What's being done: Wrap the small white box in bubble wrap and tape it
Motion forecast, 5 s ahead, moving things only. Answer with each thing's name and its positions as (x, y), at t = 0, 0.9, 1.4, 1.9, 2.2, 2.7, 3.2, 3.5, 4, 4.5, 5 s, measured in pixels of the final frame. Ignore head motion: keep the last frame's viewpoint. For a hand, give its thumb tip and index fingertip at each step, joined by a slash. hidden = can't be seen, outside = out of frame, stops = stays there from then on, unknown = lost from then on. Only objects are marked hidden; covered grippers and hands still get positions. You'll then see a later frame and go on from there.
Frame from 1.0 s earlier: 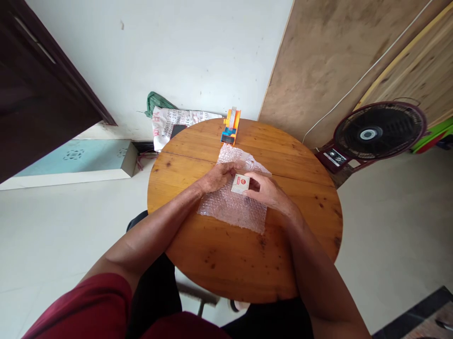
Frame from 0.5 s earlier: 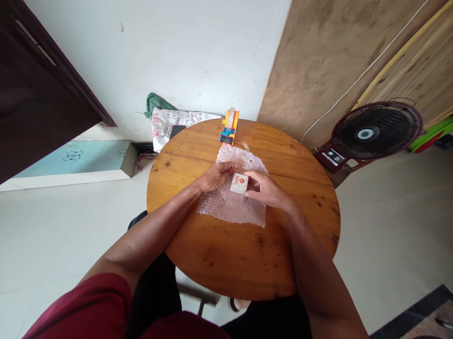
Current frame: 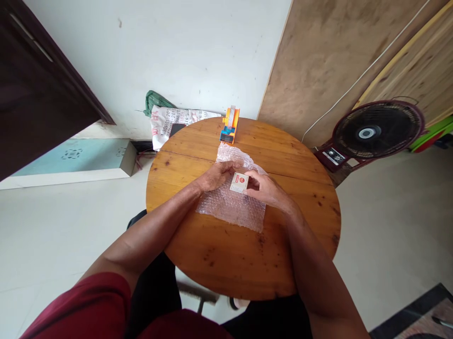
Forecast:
bubble wrap sheet: (234, 193) (233, 193) (233, 193) (233, 193) (233, 193) (234, 193) (234, 193) (238, 192) (238, 192) (249, 178) (250, 179)
right hand: (244, 192)/(242, 182) (245, 192)/(241, 178) (245, 192)/(241, 181) (245, 191)/(240, 181) (245, 191)/(240, 180) (244, 191)/(240, 180) (247, 190)/(240, 174) (254, 182)/(246, 169) (260, 170)/(258, 157) (268, 165)/(256, 163) (254, 181)/(254, 181)

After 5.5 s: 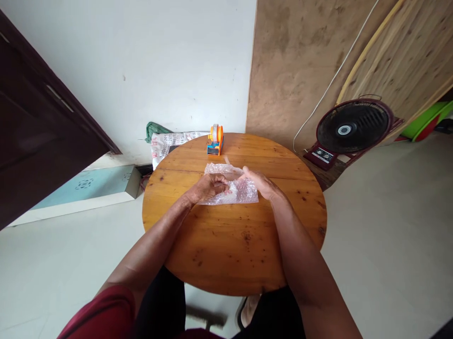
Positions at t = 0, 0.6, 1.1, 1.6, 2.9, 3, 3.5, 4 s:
left hand: (230, 189)/(227, 191) (221, 207)/(229, 211) (226, 197)/(231, 199) (228, 189)/(228, 190) (227, 191)/(227, 190) (228, 191)/(227, 190) (228, 190)/(228, 189) (226, 188)/(223, 188)
right hand: (244, 168)/(239, 184) (234, 202)/(225, 188) (233, 198)/(226, 189) (238, 194)/(232, 182) (237, 188)/(238, 191) (237, 189)/(238, 190) (230, 190)/(230, 192) (228, 194)/(228, 193)

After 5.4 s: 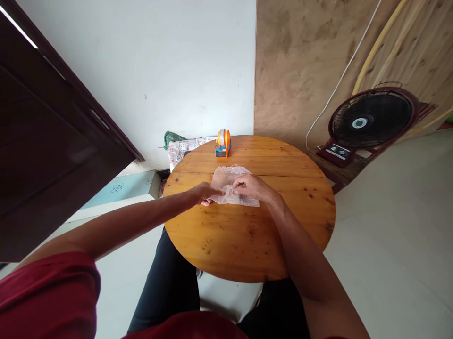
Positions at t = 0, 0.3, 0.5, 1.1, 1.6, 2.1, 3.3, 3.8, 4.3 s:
left hand: (230, 195)/(219, 196) (228, 193)/(224, 193) (227, 190)/(225, 191) (232, 191)/(231, 193) (233, 195)/(234, 197) (233, 196)/(237, 193) (234, 197)/(238, 196) stops
right hand: (235, 192)/(232, 193) (235, 191)/(232, 193) (235, 192)/(233, 192) (235, 192)/(234, 191) (238, 191)/(235, 192) (247, 183)/(242, 183) (249, 190)/(254, 195) (245, 192)/(251, 193) (245, 192)/(247, 195)

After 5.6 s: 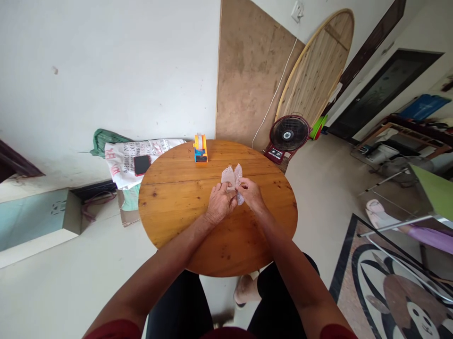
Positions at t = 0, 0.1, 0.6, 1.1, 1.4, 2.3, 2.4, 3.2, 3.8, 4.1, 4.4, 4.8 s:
left hand: (234, 198)/(238, 193) (234, 199)/(238, 194) (230, 197)/(233, 189) (236, 194)/(231, 193) (235, 192)/(230, 195) (237, 195)/(233, 196) (236, 196)/(230, 197) (236, 194)/(232, 192) stops
right hand: (236, 188)/(237, 182) (236, 188)/(236, 182) (235, 185)/(234, 184) (231, 188)/(232, 187) (234, 189)/(236, 189) (225, 180)/(229, 185) (236, 172)/(233, 176) (235, 169)/(233, 168) (228, 174)/(228, 168) (229, 174)/(232, 163) (233, 171)/(237, 170) (230, 174)/(234, 176)

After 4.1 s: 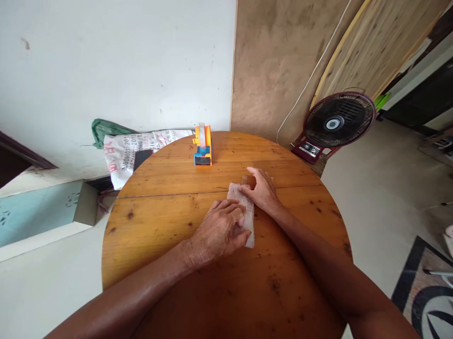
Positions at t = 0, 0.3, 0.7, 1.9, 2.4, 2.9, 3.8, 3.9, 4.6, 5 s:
bubble wrap sheet: (243, 212) (242, 209) (242, 207) (239, 208) (238, 207) (239, 214) (242, 231) (243, 231) (243, 237) (237, 239)
left hand: (244, 232)/(239, 230) (245, 232)/(241, 229) (244, 231)/(242, 229) (245, 231)/(245, 224) (244, 229)/(241, 227) (242, 227)/(242, 216) (236, 223)/(231, 221) (237, 224)/(231, 222) (234, 230)/(236, 223) (229, 255)/(238, 233)
right hand: (240, 186)/(245, 169) (246, 183)/(252, 180) (240, 189)/(247, 191) (236, 189)/(247, 192) (236, 192)/(236, 187) (241, 204)/(243, 196) (242, 237)/(238, 225) (243, 238)/(240, 226) (245, 245)/(237, 235) (246, 253)/(238, 245)

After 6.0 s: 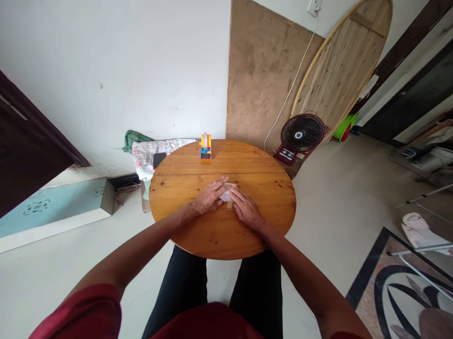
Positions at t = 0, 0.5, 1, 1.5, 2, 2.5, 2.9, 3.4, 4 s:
bubble wrap sheet: (227, 194) (227, 190) (224, 183) (227, 184) (228, 186) (229, 186) (227, 185) (225, 187) (224, 181)
left hand: (221, 201)/(231, 186) (227, 192)/(232, 183) (225, 170)/(233, 176) (231, 184)/(234, 180) (233, 188)/(234, 184) (234, 188)/(235, 182) (232, 182)/(233, 180) (228, 175)/(231, 182) (224, 171)/(230, 175)
right hand: (237, 205)/(227, 192) (234, 198)/(228, 184) (229, 182)/(226, 178) (232, 177)/(229, 180) (234, 177)/(233, 175) (236, 175)/(236, 179) (233, 178)/(231, 181) (232, 183)/(226, 182) (236, 178)/(236, 165)

